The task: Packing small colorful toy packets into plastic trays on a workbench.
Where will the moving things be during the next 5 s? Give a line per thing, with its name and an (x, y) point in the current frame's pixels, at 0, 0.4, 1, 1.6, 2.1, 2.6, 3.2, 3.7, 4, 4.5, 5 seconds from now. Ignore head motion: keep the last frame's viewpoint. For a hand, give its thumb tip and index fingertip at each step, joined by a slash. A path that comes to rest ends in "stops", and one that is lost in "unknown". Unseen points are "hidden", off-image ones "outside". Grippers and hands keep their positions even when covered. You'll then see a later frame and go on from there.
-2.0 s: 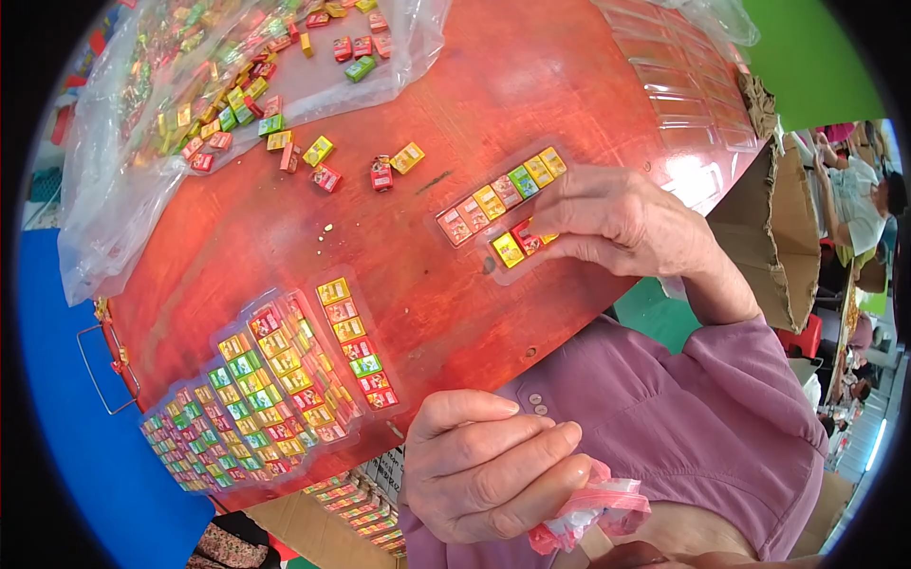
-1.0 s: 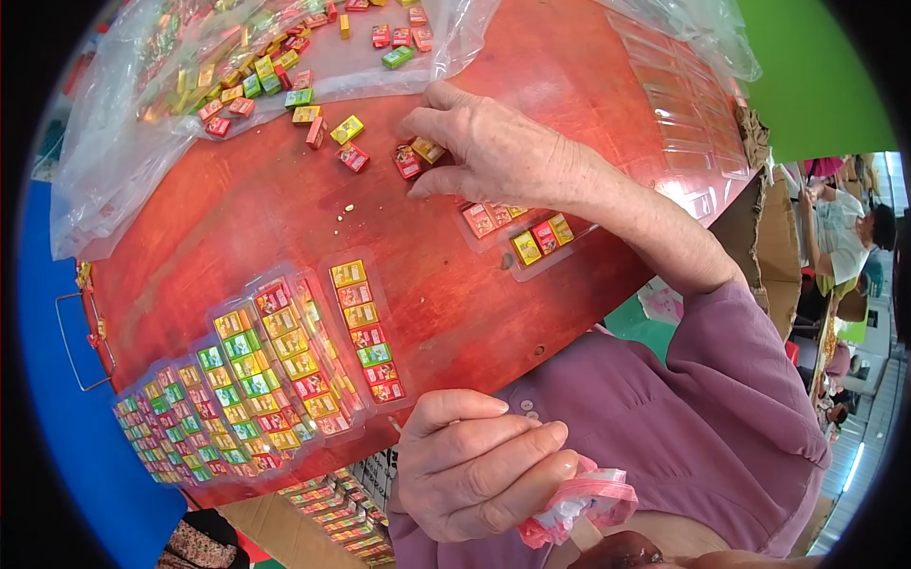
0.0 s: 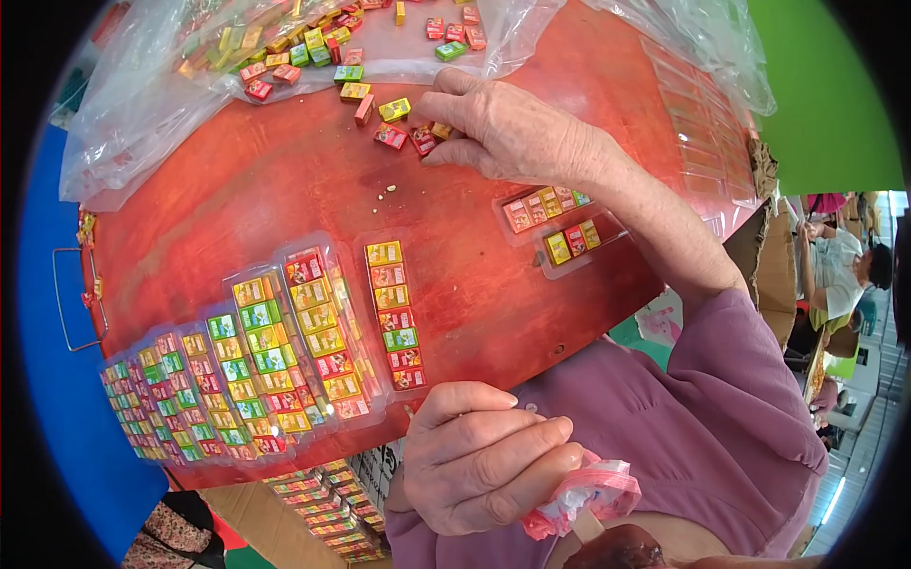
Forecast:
chocolate ice cream bar on a stick with pink wrapper: (585, 522) (583, 521) (568, 484) (581, 423) (456, 336) (464, 337) (467, 334) (450, 350) (459, 306) (476, 264) (493, 267)
yellow toy packet: (441, 129) (448, 98) hidden hidden hidden (514, 107) hidden hidden hidden hidden hidden
red toy packet: (423, 139) (431, 106) (414, 103) (518, 115) (511, 103) (498, 111) (496, 114) (602, 171) (602, 186) (602, 209) (602, 229)
yellow toy packet: (394, 110) (394, 110) (390, 111) (499, 119) (501, 119) (501, 119) (494, 120) (603, 177) (610, 218) (603, 228) (597, 233)
left hand: (582, 473)/(561, 456) (581, 474)/(561, 458) (571, 448)/(564, 422) (575, 409)/(565, 379) (514, 359)/(508, 336) (510, 347)/(506, 326) (510, 349)/(502, 316) (482, 365)/(479, 336) (492, 325)/(487, 294) (504, 294)/(496, 258) (514, 295)/(506, 258)
right hand: (434, 155)/(420, 119) (437, 118)/(433, 91) (410, 123)/(385, 90) (505, 132)/(499, 104) (510, 118)/(496, 92) (509, 133)/(467, 107) (494, 135)/(482, 106) (594, 188)/(582, 156) (610, 227)/(606, 203) (607, 239)/(598, 211) (608, 251)/(600, 219)

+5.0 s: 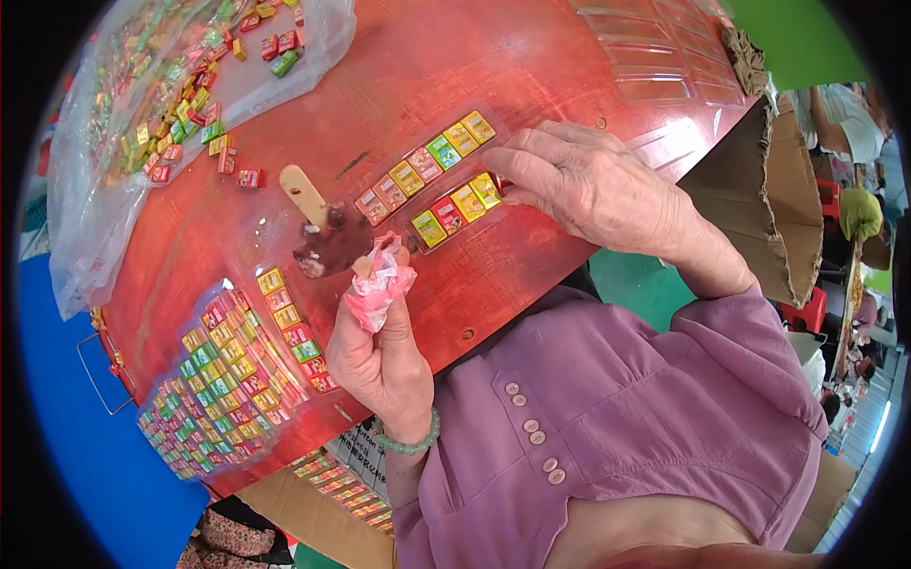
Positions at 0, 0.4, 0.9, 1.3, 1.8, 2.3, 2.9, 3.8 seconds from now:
chocolate ice cream bar on a stick with pink wrapper: (362, 267) (378, 258) (420, 251) (423, 266) (466, 268) (468, 274) (402, 344) (528, 541)
red toy packet: (501, 182) (488, 191) (471, 204) (455, 217) stops
yellow toy packet: (487, 191) (448, 220) stops
red toy packet: (251, 178) (251, 178) (251, 178) (251, 178) (251, 178) (251, 178) (249, 180) (517, 168)
yellow toy packet: (219, 144) (219, 144) (219, 144) (219, 144) (231, 138) (274, 131) (268, 159) (536, 160)
clear tray of yellow and red packets: (478, 196) (478, 196) (478, 196) (478, 196) (443, 224) (439, 225) stops
left hand: (393, 289)/(376, 252) (401, 281)/(386, 256) (426, 281)/(416, 253) (430, 301)/(422, 269) (457, 307)/(456, 277) (456, 310)/(456, 290) (400, 354)/(401, 339) (539, 489)/(518, 480)
right hand: (521, 204)/(498, 170) (511, 218)/(487, 189) (511, 231)/(491, 202) (334, 130)/(314, 123) (251, 129)/(232, 140) (296, 134)/(277, 114) (275, 175)/(249, 166) (532, 193)/(516, 155)

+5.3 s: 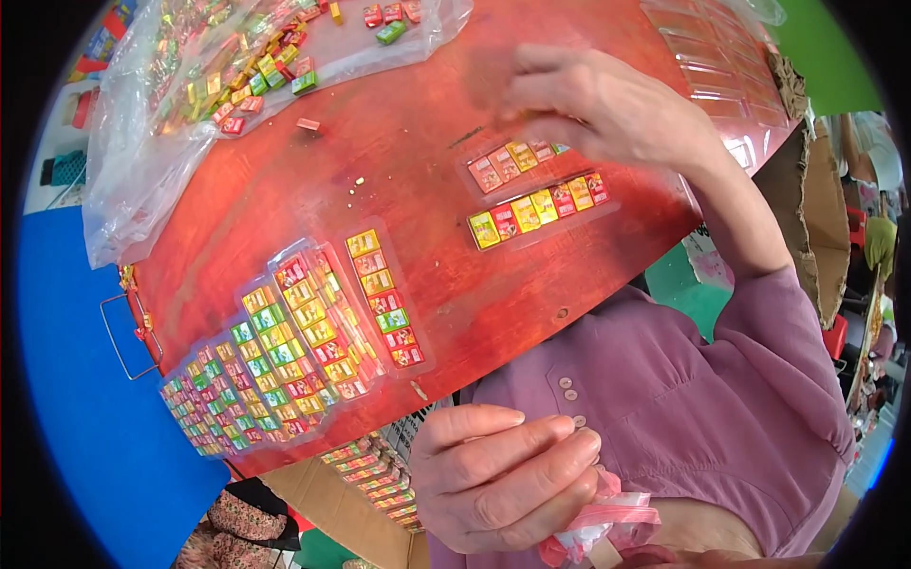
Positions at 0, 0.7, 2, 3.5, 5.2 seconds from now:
chocolate ice cream bar on a stick with pink wrapper: (602, 543) (607, 548) (619, 544) outside (517, 559)
yellow toy packet: (524, 114) (513, 94) stops
clear tray of pink, yellow and green packets: (535, 152) (549, 157) (551, 208) (422, 268) (367, 322)
clear tray of yellow and red packets: (542, 208) (542, 208) (543, 226) (419, 272) (397, 302)
left hand: (594, 487)/(585, 478) (596, 480)/(596, 485) (611, 491)/(612, 479) (544, 516)/(527, 522) (531, 509)/(514, 505)
right hand: (530, 140)/(513, 115) (573, 171)/(561, 119) (569, 211)/(566, 170) (416, 293)/(410, 215) (416, 295)/(420, 294)

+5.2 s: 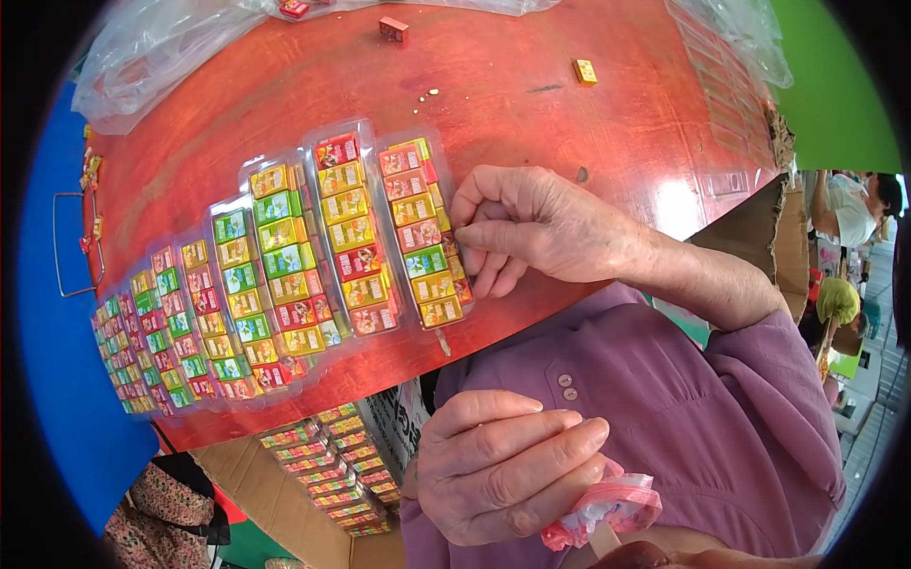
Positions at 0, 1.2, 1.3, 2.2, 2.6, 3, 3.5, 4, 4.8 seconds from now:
chocolate ice cream bar on a stick with pink wrapper: (602, 532) (610, 513) (612, 513) (647, 494) (652, 482) (659, 482) (703, 457) (762, 402) (769, 401)
clear tray of pink, yellow and green packets: (419, 236) (414, 238) (415, 238) (418, 226) (418, 213) (411, 218) (397, 202) (412, 180) (412, 180)
clear tray of yellow and red packets: (441, 230) (431, 232) (432, 233) (432, 215) (430, 207) (422, 215) hidden hidden hidden
left hand: (602, 473)/(600, 462) (601, 453)/(602, 437) (602, 453)/(603, 438) (632, 435)/(641, 414) (638, 429)/(646, 405) (650, 428)/(660, 400) (691, 401)/(716, 367) (741, 359)/(763, 326) (739, 334)/(769, 294)
right hand: (460, 229)/(456, 234) (485, 288)/(447, 215) (479, 311)/(436, 224) (462, 341)/(419, 222) (460, 337)/(420, 211) (452, 339)/(416, 220) (436, 302)/(410, 205) (659, 181)/(681, 134) (591, 104)/(584, 68)

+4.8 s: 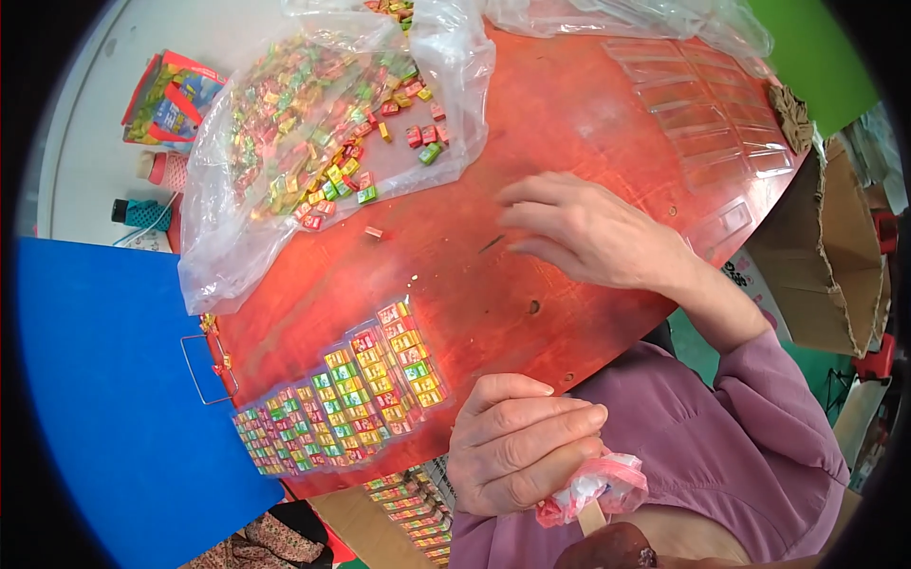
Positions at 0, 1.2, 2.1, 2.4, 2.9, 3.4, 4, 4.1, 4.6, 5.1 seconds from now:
chocolate ice cream bar on a stick with pink wrapper: (592, 515) (505, 376) (522, 379) (483, 382) (429, 373) (444, 358) (478, 358) (480, 366) (555, 419) (563, 509)
handful of colorful toy packets: (342, 178) (331, 180) (442, 220) (430, 226) (411, 237) (434, 213) stops
bunch of empty clear plastic trays: (690, 121) (690, 121) (690, 121) (690, 121) (690, 121) (671, 115) (602, 131) (590, 133) (599, 131) (616, 148)
left hand: (601, 454)/(595, 437) (533, 372)/(489, 346) (528, 378)/(496, 343) (503, 380)/(482, 352) (470, 374)/(473, 351) (475, 365)/(471, 340) (505, 358)/(503, 339) (507, 359)/(502, 340) (578, 410)/(553, 365) (578, 460)/(566, 445)
right hand: (523, 249)/(508, 219) (343, 195)/(335, 182) (360, 227)/(320, 215) (343, 301)/(336, 294) (402, 246)/(398, 228) (637, 72)/(628, 59) (568, 80)/(563, 70) (559, 79)/(554, 69) (560, 79)/(569, 70) (520, 226)/(509, 189)

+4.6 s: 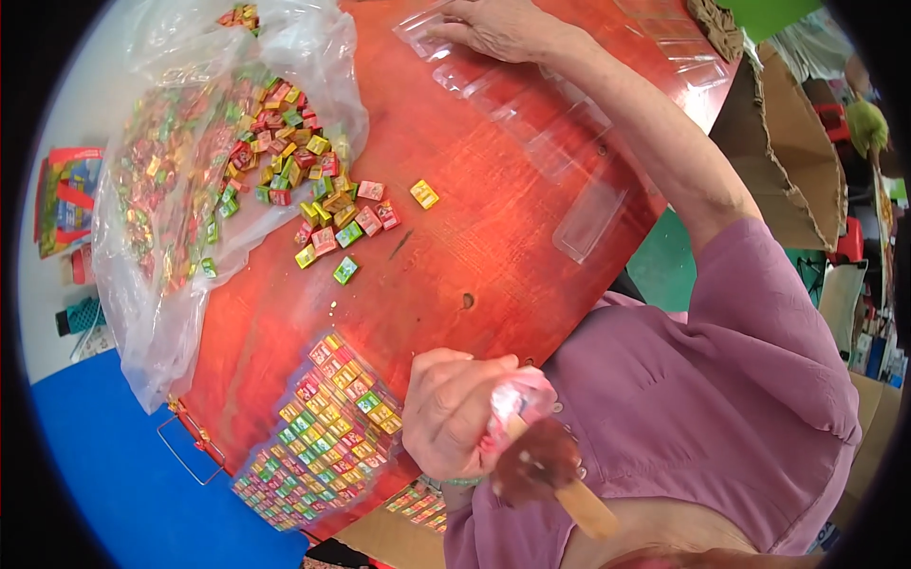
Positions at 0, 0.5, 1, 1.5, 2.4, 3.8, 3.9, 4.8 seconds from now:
chocolate ice cream bar on a stick with pink wrapper: (521, 431) (554, 529) (573, 539) (544, 537) (565, 557) (437, 498) (423, 498) (453, 470)
yellow toy packet: (424, 193) (424, 193) (408, 195) (413, 204) (422, 219) hidden hidden (393, 227)
bunch of empty clear plastic trays: (498, 78) (537, 153) stops
pink toy packet: (369, 220) (369, 220) (369, 220) (369, 232) (392, 245) (382, 283) stops
red toy packet: (387, 213) (387, 213) (387, 211) (385, 219) (409, 228) (381, 220) (381, 218) (382, 239)
piece of chocolate coating: hidden hidden hidden hidden hidden (478, 390) (478, 390) (540, 499)
left hand: (545, 412)/(501, 374) (558, 471)/(538, 466) (570, 513)/(553, 510) (546, 529)/(523, 521) (546, 542)/(526, 532) (452, 490)/(437, 467) (447, 487)/(432, 465) (477, 473)/(450, 456)
right hand: (440, 33)/(451, 20) (427, 213)/(404, 174) (398, 227)/(360, 188) (392, 233)/(370, 212) (423, 239)/(391, 216) (389, 236)/(366, 213) (394, 231)/(372, 205) (513, 374)/(488, 377)

